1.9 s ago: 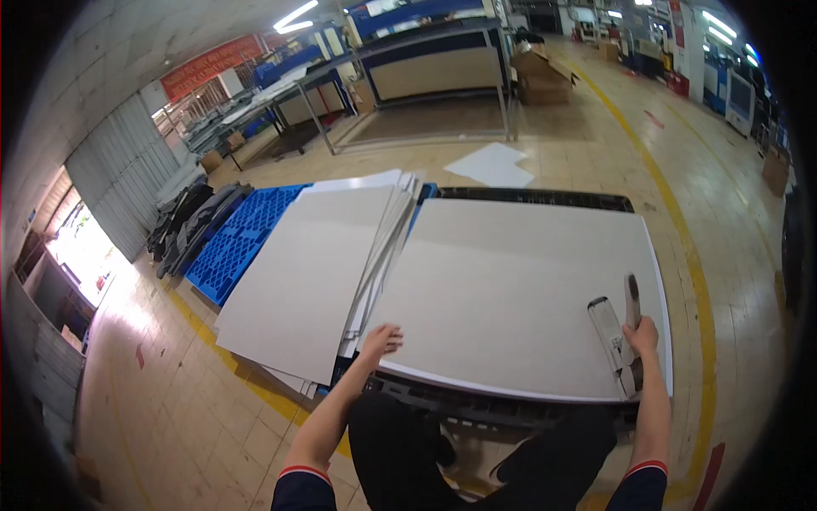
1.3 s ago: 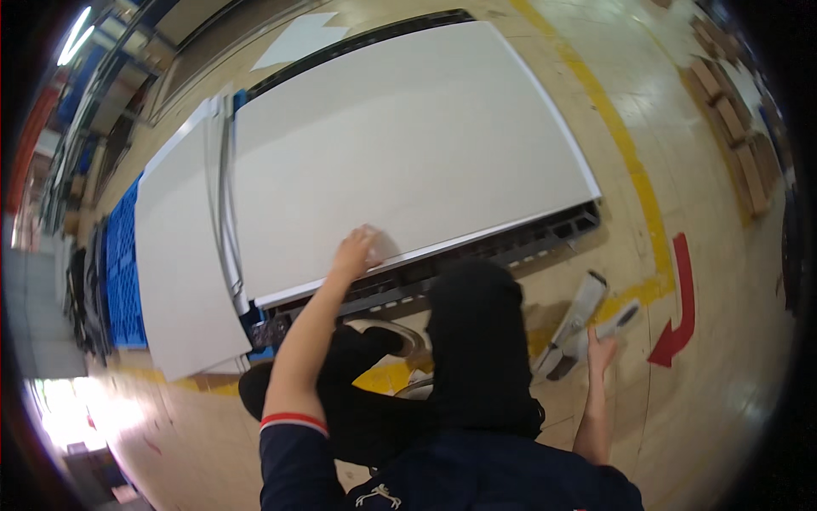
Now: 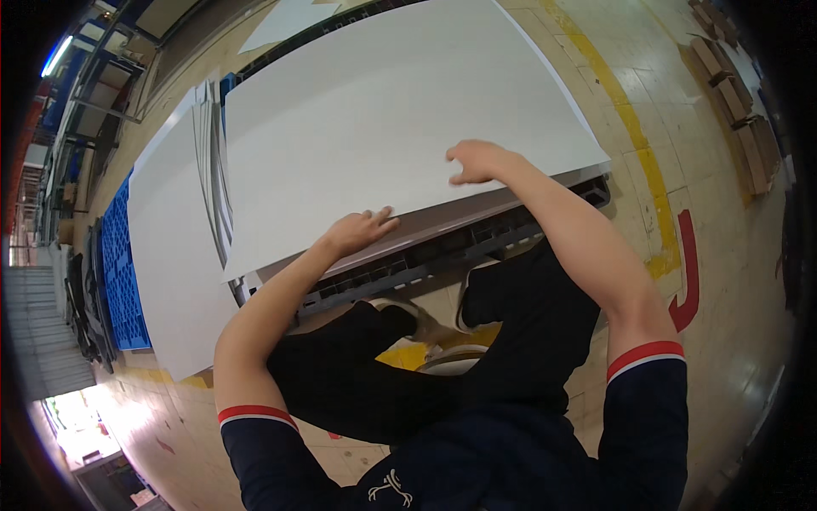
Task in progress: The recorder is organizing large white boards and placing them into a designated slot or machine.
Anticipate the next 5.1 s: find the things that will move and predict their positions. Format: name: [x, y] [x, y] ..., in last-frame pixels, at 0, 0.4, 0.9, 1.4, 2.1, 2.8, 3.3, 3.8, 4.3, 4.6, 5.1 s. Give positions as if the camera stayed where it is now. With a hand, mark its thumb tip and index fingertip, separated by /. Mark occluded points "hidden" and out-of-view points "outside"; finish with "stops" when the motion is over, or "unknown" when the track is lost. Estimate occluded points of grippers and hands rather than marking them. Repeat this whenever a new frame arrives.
large grey-white paperboard sheets: [396, 128] [377, 128] [380, 151] [388, 167] [396, 168] [394, 170] [391, 167] [398, 156] [398, 164] [405, 164] [417, 173]
left hand: [373, 234]/[395, 223] [365, 221]/[378, 200] [389, 245]/[389, 230] [393, 246]/[392, 222] [389, 246]/[394, 225] [390, 243]/[399, 227] [390, 244]/[395, 222] [385, 242]/[400, 227] [408, 244]/[404, 230] [402, 239]/[403, 227] [395, 231]/[411, 225]
right hand: [454, 180]/[452, 157] [452, 186]/[452, 185] [459, 216]/[457, 208] [462, 216]/[459, 198] [466, 220]/[452, 195] [457, 222]/[444, 205] [450, 224]/[434, 216] [442, 229]/[428, 225] [471, 257]/[476, 255] [472, 251]/[478, 250] [463, 235]/[468, 232]

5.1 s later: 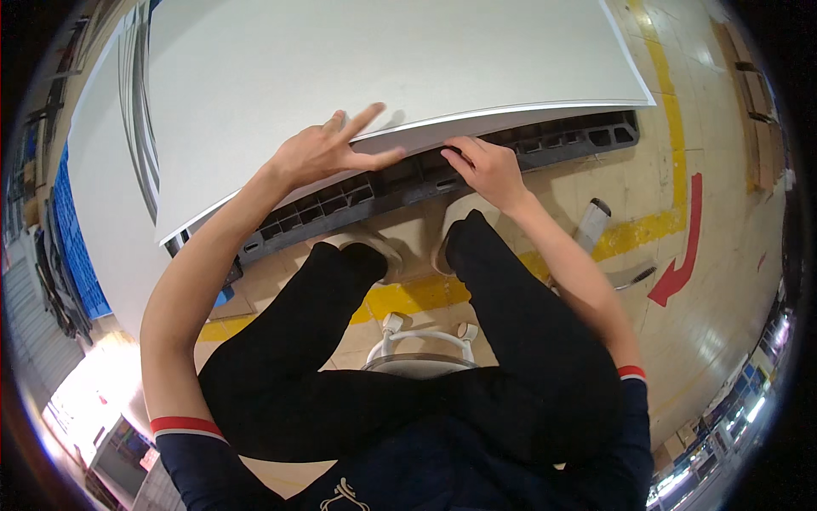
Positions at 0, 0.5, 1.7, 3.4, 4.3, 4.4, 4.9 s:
large grey-white paperboard sheets: [377, 57] [390, 77] [390, 76] [297, 25] [361, 45] [395, 33] [395, 28]
left hand: [343, 146]/[366, 137] [377, 163]/[367, 146] [381, 157]/[376, 148] [229, 259]/[257, 241] [191, 274]/[192, 282] [193, 252]/[195, 268] [204, 259]/[208, 277]
right hand: [447, 155]/[454, 149] [439, 142]/[446, 143] [431, 144]/[437, 158] [565, 159]/[547, 155] [618, 154]/[614, 165] [655, 117]/[656, 126] [653, 103]/[656, 121]

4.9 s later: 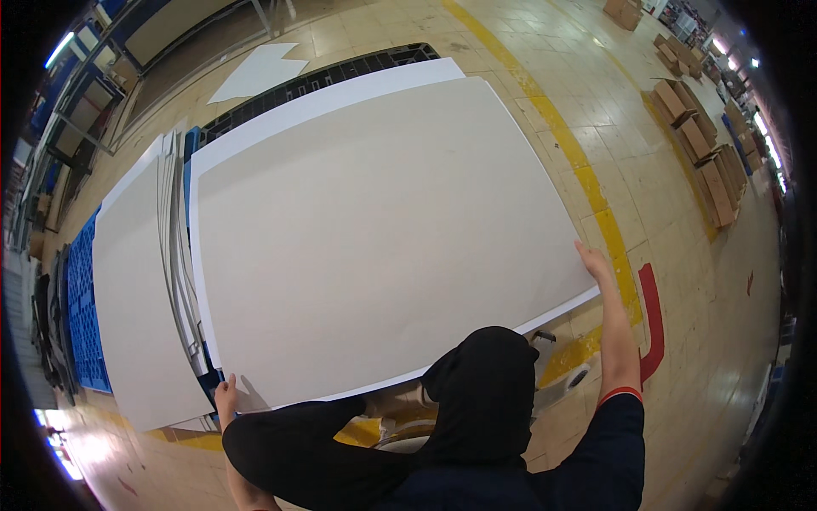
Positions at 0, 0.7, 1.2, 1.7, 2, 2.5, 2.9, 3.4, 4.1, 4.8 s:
large grey-white paperboard sheets: [383, 230] [358, 233] [354, 237] [342, 251] [360, 229] [283, 157] [251, 104] [291, 76] [332, 54] [310, 90]
left hand: [231, 375]/[230, 389] [212, 348]/[225, 358] [191, 297]/[208, 314] [173, 236]/[194, 256] [205, 218]/[194, 234] [109, 209]/[117, 222] [119, 296]/[125, 290] [122, 273]/[107, 275] [115, 267]/[111, 269] [122, 276]/[126, 275]
right hand: [575, 241]/[585, 250] [610, 199]/[610, 214] [582, 152]/[571, 177] [529, 103]/[519, 129] [523, 120]/[536, 122] [547, 26]/[584, 51] [559, 148]/[563, 155] [554, 123]/[566, 124] [573, 128]/[580, 134] [544, 150]/[546, 158]

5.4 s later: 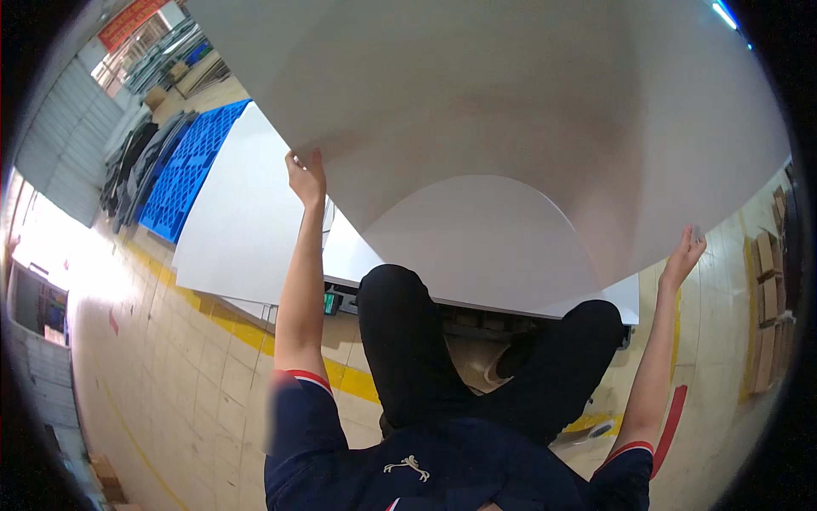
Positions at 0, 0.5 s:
large grey-white paperboard sheets: [492, 115] [470, 140]

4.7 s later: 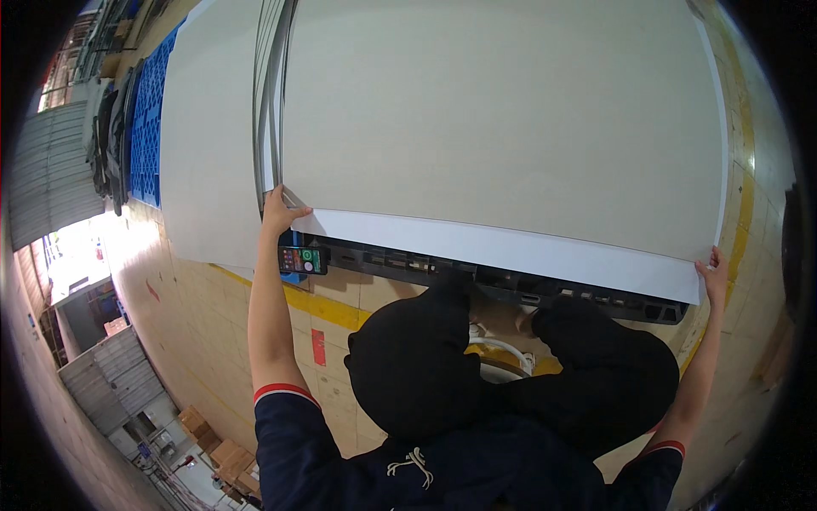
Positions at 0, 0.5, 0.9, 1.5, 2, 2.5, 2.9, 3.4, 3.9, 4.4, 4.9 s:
large grey-white paperboard sheets: [504, 102] [534, 109] [547, 109] [539, 109] [550, 101] [575, 111] [588, 93] [561, 83] [554, 74] [570, 90] [561, 83]
grey heavy-duty stapler: [601, 385] [601, 385] [601, 385] [601, 385] [601, 385] [601, 385] [601, 385] [601, 385] [601, 385] [587, 364] [642, 306]
left hand: [309, 211]/[281, 186] [297, 202]/[285, 184] [293, 208]/[278, 181] [299, 209]/[283, 181] [336, 198]/[345, 203] [386, 203]/[386, 206] [411, 187]/[416, 189] [397, 179]/[401, 183] [402, 172]/[409, 179] [406, 177]/[408, 180] [401, 180]/[404, 181]
right hand: [700, 264]/[714, 247] [695, 269]/[715, 247] [701, 273]/[720, 245] [701, 274]/[719, 248] [718, 256]/[707, 251] [673, 246]/[665, 242] [692, 236]/[686, 236] [663, 220]/[654, 217] [639, 434]/[653, 436] [617, 399]/[625, 402] [689, 323]/[688, 330]

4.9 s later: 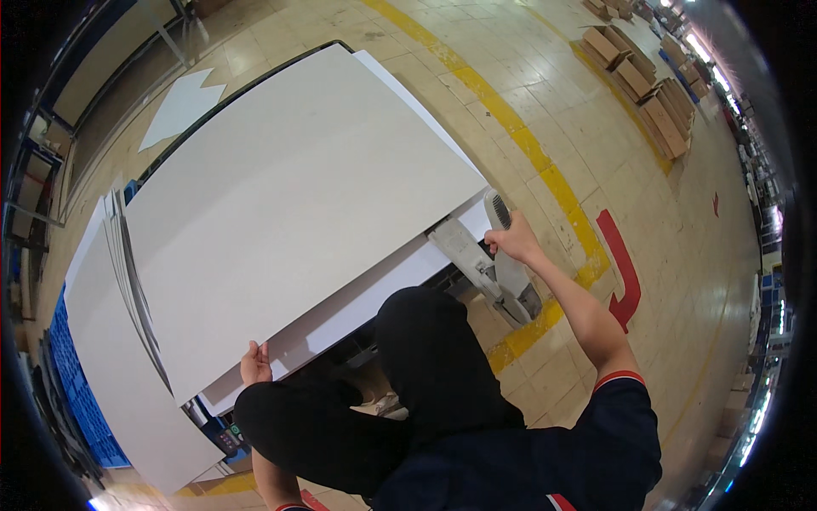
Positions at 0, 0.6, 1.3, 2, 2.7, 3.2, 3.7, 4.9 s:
large grey-white paperboard sheets: [294, 204] [298, 210] [296, 209] [290, 199] [260, 202] [248, 207] [255, 207] [253, 188]
grey heavy-duty stapler: [495, 266] [486, 192] [472, 173] [495, 180] [506, 204] [490, 224] [495, 224] [308, 234]
left hand: [250, 342]/[253, 341] [264, 350]/[266, 351] [267, 355]/[268, 357] [274, 352]/[275, 354] [256, 356]/[262, 353] [188, 390]/[196, 379] [180, 367]/[198, 373] [252, 297]/[253, 301]
right hand: [488, 236]/[496, 240] [492, 160]/[497, 163] [489, 147]/[493, 150] [481, 166]/[485, 172] [489, 151]/[491, 156] [477, 163]/[480, 166] [490, 164]/[490, 170] [320, 179]/[330, 180]

